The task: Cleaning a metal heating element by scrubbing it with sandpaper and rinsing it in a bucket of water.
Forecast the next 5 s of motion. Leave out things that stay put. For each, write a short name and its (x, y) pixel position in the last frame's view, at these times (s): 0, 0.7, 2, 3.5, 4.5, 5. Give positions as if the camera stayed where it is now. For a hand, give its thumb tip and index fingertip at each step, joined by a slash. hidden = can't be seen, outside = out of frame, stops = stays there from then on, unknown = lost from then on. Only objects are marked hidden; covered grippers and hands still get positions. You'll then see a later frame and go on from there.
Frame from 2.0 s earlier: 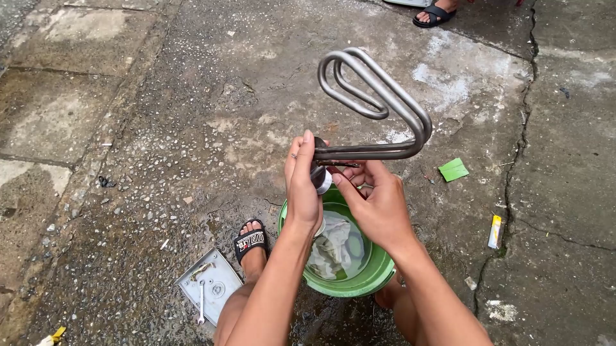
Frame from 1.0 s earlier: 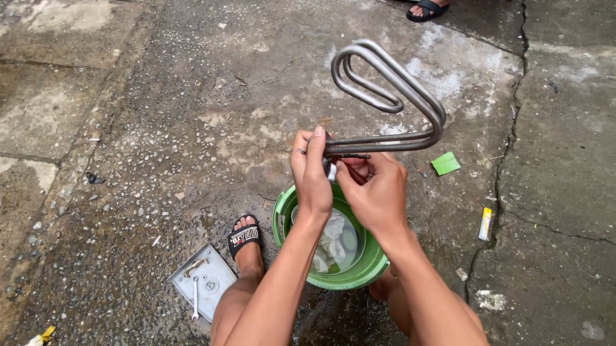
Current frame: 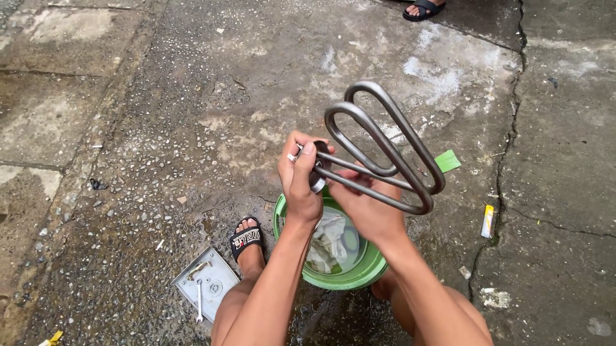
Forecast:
looped metal heating element: (375, 156) (376, 165) (323, 229) (317, 208) (359, 129) (335, 147)
folded reddish-brown sandpaper: hidden hidden (372, 183) (361, 166) hidden hidden
left hand: (309, 142)/(323, 146) (311, 146)/(326, 148) (312, 225)/(300, 226) (301, 198)/(301, 205) (304, 153)/(314, 146) (295, 156)/(303, 153)
right hand: (333, 183)/(337, 184) (323, 185)/(332, 188) (375, 188)/(379, 188) (365, 171)/(364, 175) (316, 235)/(314, 234) (323, 217)/(318, 219)

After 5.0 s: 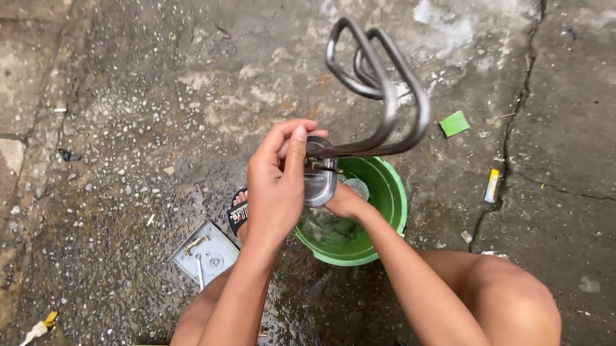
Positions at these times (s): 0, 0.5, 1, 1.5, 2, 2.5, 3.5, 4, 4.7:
looped metal heating element: (366, 120) (301, 150) (281, 222) (314, 208) (295, 153) (333, 161) (356, 164) (367, 174) (326, 159)
folded reddish-brown sandpaper: hidden (382, 173) (416, 194) (441, 202) (390, 221) (416, 205) (396, 237) (387, 253) (426, 189)
left hand: (303, 135)/(315, 127) (318, 139)/(337, 127) (330, 148)/(372, 131) (403, 222)/(346, 120) (308, 144)/(333, 136) (321, 137)/(327, 155) (353, 147)/(352, 159) (370, 158)/(368, 163) (318, 139)/(318, 151)
right hand: (327, 186)/(322, 187) (368, 186)/(355, 182) (388, 190)/(405, 190) (427, 178)/(442, 193) (372, 213)/(396, 210) (436, 219)/(397, 176) (407, 244)/(390, 235) (395, 261)/(390, 258) (439, 191)/(423, 186)

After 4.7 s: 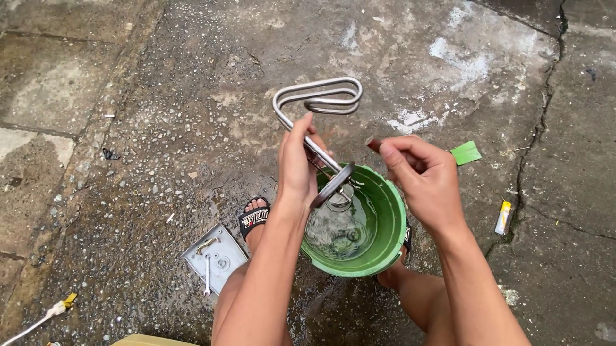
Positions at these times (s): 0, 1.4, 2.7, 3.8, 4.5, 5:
looped metal heating element: (313, 135) (296, 130) (291, 119) (345, 138) (363, 156) (346, 159)
folded reddish-brown sandpaper: (377, 146) (329, 158) (319, 183) (342, 182) (396, 150) (378, 142)
left hand: (307, 117)/(308, 130) (292, 115)/(290, 122) (286, 113)/(282, 116) (326, 104)/(361, 134) (377, 151)/(375, 126) (320, 122)/(347, 120)
right hand: (385, 146)/(376, 146) (334, 163)/(334, 158) (326, 185)/(324, 181) (351, 184)/(339, 181) (403, 129)/(385, 129) (383, 144)/(376, 139)

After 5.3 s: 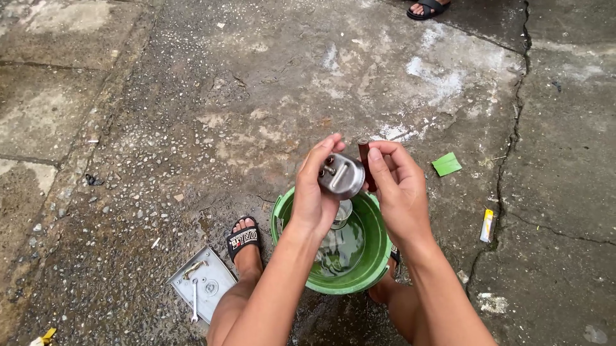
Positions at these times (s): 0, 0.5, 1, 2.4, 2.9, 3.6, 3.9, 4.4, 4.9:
looped metal heating element: (341, 179) (321, 177) (316, 168) (313, 172) (310, 170) (317, 178) (311, 172) (317, 178) (306, 173)
folded reddish-brown sandpaper: (367, 163) (356, 182) (343, 164) (342, 198) (336, 192) (336, 168) (335, 197) (341, 175) (358, 176)
left hand: (331, 139)/(340, 132) (286, 138)/(303, 147) (296, 136)/(310, 148) (288, 141)/(302, 146) (283, 138)/(298, 144) (296, 144)/(310, 148) (288, 139)/(302, 144) (291, 144)/(305, 150) (240, 129)/(266, 136)
right hand: (375, 152)/(366, 146) (361, 168)/(342, 159) (350, 157)/(330, 181) (336, 165)/(324, 171) (335, 173)/(324, 182) (345, 159)/(334, 172) (335, 177)/(324, 186) (340, 153)/(328, 167) (359, 182)/(355, 188)

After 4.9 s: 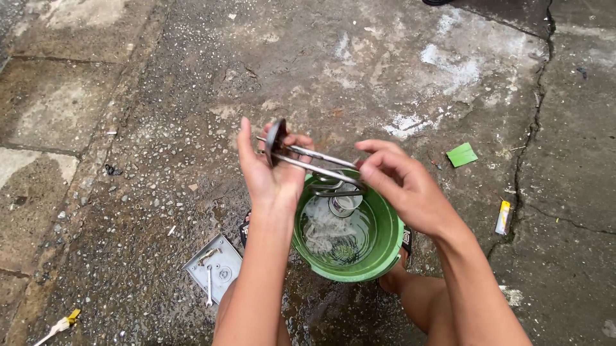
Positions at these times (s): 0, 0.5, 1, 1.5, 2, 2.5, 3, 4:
looped metal heating element: (310, 163) (312, 132) (337, 144) (343, 150) (357, 155) (361, 151) (359, 145) (359, 142)
folded reddish-brown sandpaper: (362, 165) (333, 190) (353, 157) (370, 163) (378, 150) (384, 144) (389, 161) (363, 151)
left hand: (243, 120)/(269, 127) (286, 118)/(329, 120) (316, 138)/(339, 135) (348, 191)/(332, 131) (351, 185)/(349, 139) (347, 197)/(351, 152) (340, 177)/(351, 145) (345, 186)/(348, 148)
right hand: (363, 172)/(359, 178) (332, 197)/(329, 192) (358, 163)/(349, 151) (363, 167)/(357, 151) (374, 154)/(375, 144) (384, 145)/(383, 139) (368, 155)/(376, 150) (362, 156)/(368, 154)

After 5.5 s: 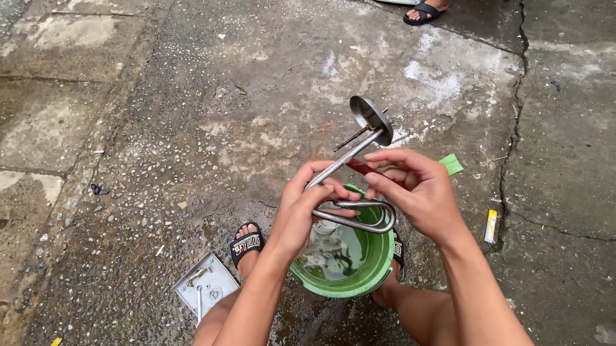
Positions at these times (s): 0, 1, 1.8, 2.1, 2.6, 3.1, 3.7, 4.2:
looped metal heating element: (351, 165) (339, 159) (344, 150) (340, 149) (340, 148) (336, 156) (268, 146) (330, 157)
folded reddish-brown sandpaper: (361, 167) (345, 154) (327, 182) (339, 161) (341, 159) (348, 155) (358, 164) (368, 177)
left hand: (329, 184)/(336, 165) (326, 197)/(332, 163) (327, 189)/(328, 156) (322, 190)/(326, 155) (331, 198)/(325, 147) (340, 189)/(328, 143) (290, 160)/(290, 144) (319, 174)/(335, 171)
right hand: (370, 179)/(370, 157) (355, 161)/(353, 162) (343, 187)/(341, 191) (348, 168)/(348, 171) (351, 169)/(349, 168) (356, 165)/(353, 146) (360, 171)/(356, 156) (345, 176)/(346, 146)

